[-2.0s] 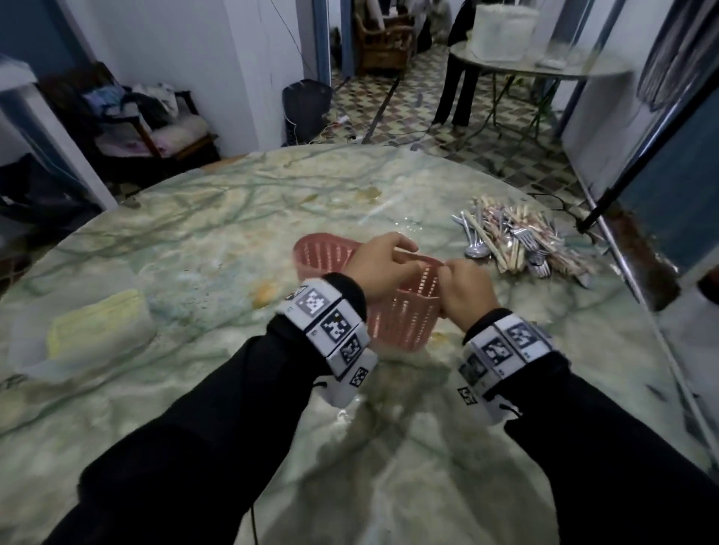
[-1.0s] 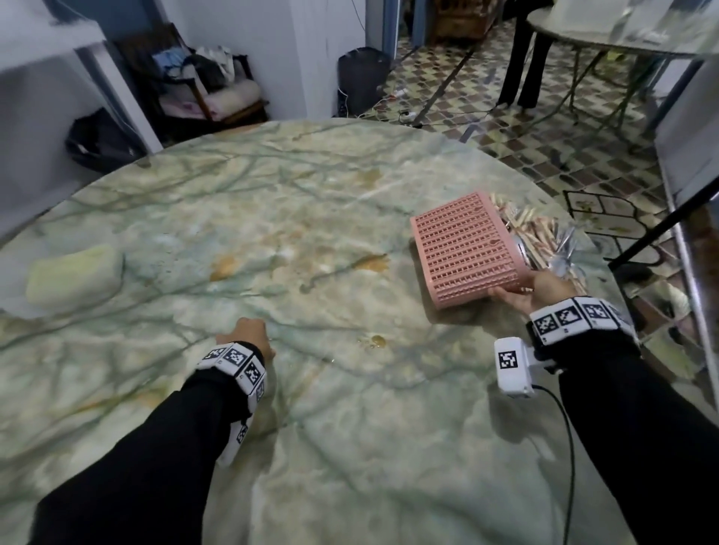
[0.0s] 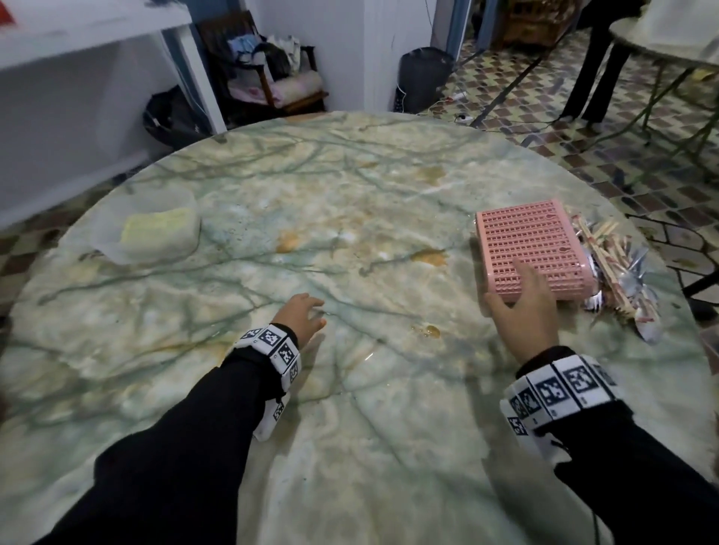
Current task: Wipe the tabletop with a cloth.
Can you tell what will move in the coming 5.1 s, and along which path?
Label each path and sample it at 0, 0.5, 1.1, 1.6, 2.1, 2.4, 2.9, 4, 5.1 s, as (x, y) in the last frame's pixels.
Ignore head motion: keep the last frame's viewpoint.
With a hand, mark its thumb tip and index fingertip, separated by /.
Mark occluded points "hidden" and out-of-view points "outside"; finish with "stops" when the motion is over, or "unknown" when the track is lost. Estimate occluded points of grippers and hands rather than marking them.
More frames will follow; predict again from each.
pink perforated plastic basket: (532, 252) (509, 248) stops
folded yellow cloth: (158, 230) (158, 230) (158, 230) (158, 230) (158, 230) (158, 230) (158, 230) (173, 227) (170, 242)
left hand: (323, 317)/(320, 300) (184, 300)/(193, 289) (141, 275)/(153, 263) (126, 257)/(142, 241) (125, 233)/(145, 216) (124, 222)/(144, 206) (143, 207)/(168, 194) (169, 189)/(185, 192) (169, 193)/(184, 194)
right hand: (489, 292)/(512, 259) (243, 308)/(244, 284) (176, 295)/(189, 268) (134, 262)/(162, 240) (112, 246)/(150, 227) (114, 237)/(151, 222) (134, 229)/(169, 224) (149, 211)/(179, 221) (159, 220)/(177, 228)

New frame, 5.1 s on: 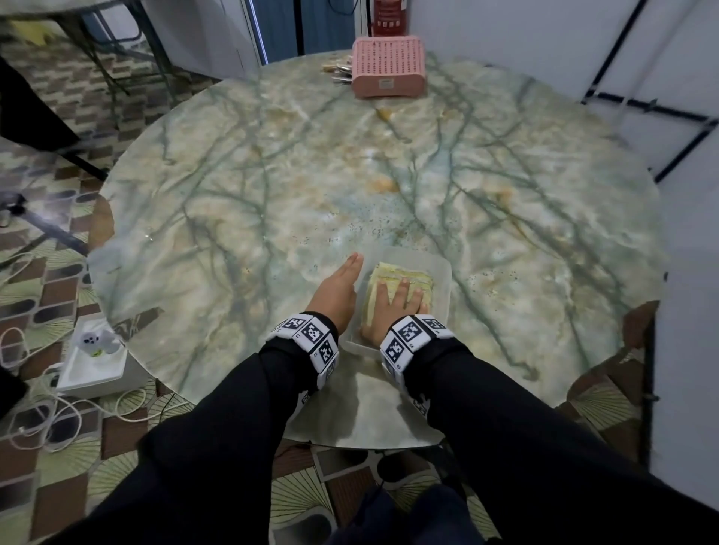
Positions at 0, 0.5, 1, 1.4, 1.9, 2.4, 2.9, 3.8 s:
folded yellow cloth: (399, 292) (399, 274) (534, 278) (536, 327) (536, 313) (558, 328) (548, 324) (539, 214)
left hand: (344, 284)/(356, 251) (367, 283)/(360, 250) (527, 349)/(505, 330) (514, 329)/(485, 299) (518, 336)/(485, 301) (532, 346)/(485, 312) (544, 342)/(492, 319) (561, 336)/(496, 315)
right hand: (363, 324)/(384, 282) (395, 285)/(392, 271) (540, 299)/(532, 263) (539, 343)/(518, 306) (533, 331)/(511, 295) (565, 349)/(531, 318) (565, 344)/(524, 318) (542, 230)/(511, 213)

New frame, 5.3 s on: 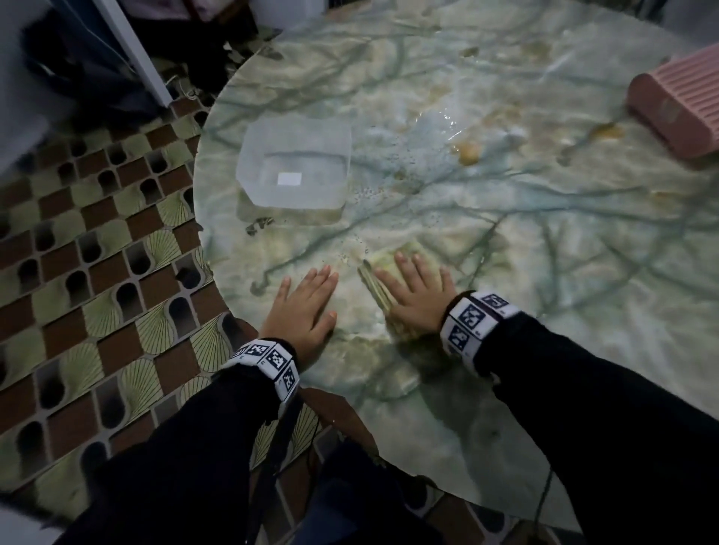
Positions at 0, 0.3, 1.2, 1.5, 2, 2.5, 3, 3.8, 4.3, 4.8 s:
folded yellow cloth: (402, 287) (403, 305) (427, 290) (419, 189) (427, 176) (455, 189) (475, 301) (520, 292) (613, 334) (686, 456)
left hand: (334, 312)/(337, 269) (325, 294)/(334, 267) (327, 291)/(331, 265) (329, 292)/(328, 264) (328, 291)/(328, 263) (323, 290)/(327, 262) (329, 291)/(328, 266) (398, 371)/(382, 326) (437, 380)/(404, 332) (483, 379)/(446, 335)
right hand: (384, 303)/(374, 265) (379, 307)/(377, 265) (419, 321)/(395, 275) (398, 194)/(398, 168) (407, 183)/(405, 154) (435, 193)/(434, 166) (452, 319)/(441, 274) (495, 290)/(505, 253) (583, 336)/(578, 290) (684, 507)/(606, 429)

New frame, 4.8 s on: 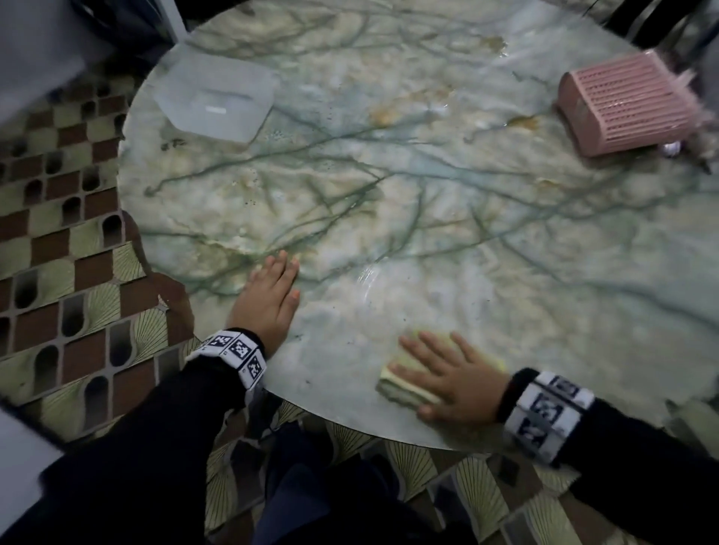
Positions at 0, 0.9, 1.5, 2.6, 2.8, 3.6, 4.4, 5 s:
folded yellow cloth: (436, 374) (557, 288) (619, 318) (535, 412) (636, 331) (613, 279) (572, 287) (573, 210)
left hand: (299, 290)/(294, 257) (365, 308)/(372, 275) (417, 331)/(401, 294) (431, 338)/(406, 296) (518, 378)/(471, 318) (593, 409)/(537, 335) (540, 319)/(502, 274) (521, 334)/(481, 259)
right hand: (416, 412)/(384, 345) (519, 276)/(544, 256) (585, 316)/(587, 276) (523, 449)/(487, 392) (612, 337)/(602, 293) (591, 289)/(581, 249) (555, 297)/(537, 256) (548, 218)/(542, 188)

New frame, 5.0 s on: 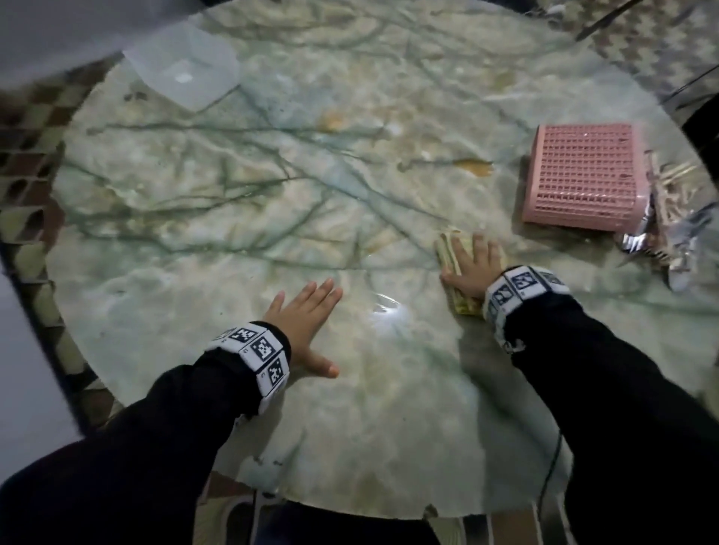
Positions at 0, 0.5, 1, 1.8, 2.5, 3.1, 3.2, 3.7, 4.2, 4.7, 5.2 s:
folded yellow cloth: (469, 271) (476, 231) (451, 245) (406, 253) (475, 153) (470, 179) (480, 157) (407, 219) (492, 153) (430, 175) (490, 144)
left hand: (337, 373)/(339, 286) (338, 374)/(339, 283) (337, 372)/(340, 281) (337, 364)/(344, 281) (343, 269)/(342, 203) stops
right hand: (434, 269)/(450, 238) (452, 232)/(464, 202) (428, 246)/(432, 213) (385, 266)/(377, 226) (449, 143)/(475, 145) (447, 186)/(459, 163) (457, 166)/(476, 147) (392, 234)/(384, 205) (473, 163)/(491, 146) (410, 189)/(415, 164) (468, 154)/(483, 135)

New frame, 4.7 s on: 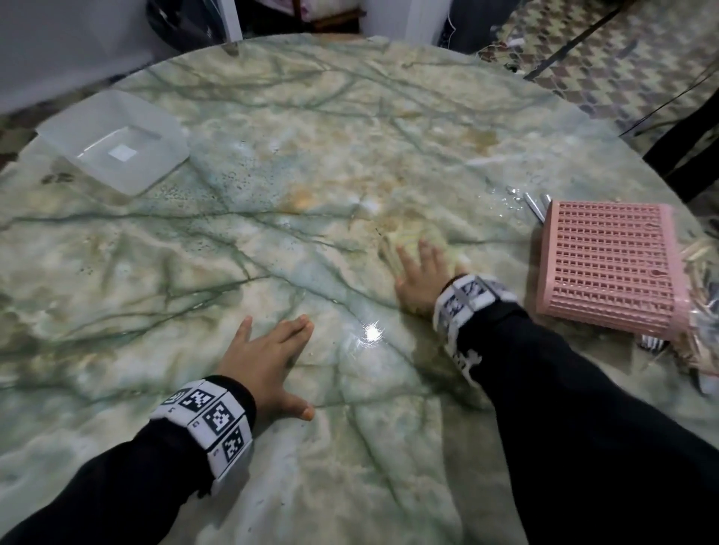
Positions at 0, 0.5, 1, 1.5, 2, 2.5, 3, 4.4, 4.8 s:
folded yellow cloth: (418, 262) (482, 218) (369, 258) (388, 259) (438, 272) (441, 345) outside (374, 222) (336, 377)
left hand: (319, 406)/(314, 313) (322, 406)/(314, 312) (319, 405)/(312, 313) (313, 404)/(312, 317) (244, 392)/(245, 320) (203, 397)/(199, 317) (203, 397)/(198, 317) (188, 360)/(197, 310) (157, 342)/(164, 299)
right hand: (396, 280)/(399, 247) (458, 230)/(472, 206) (357, 284)/(349, 247) (368, 272)/(363, 251) (418, 283)/(428, 253) (415, 358)/(412, 308) outside (349, 235)/(361, 204) (323, 413)/(310, 346)

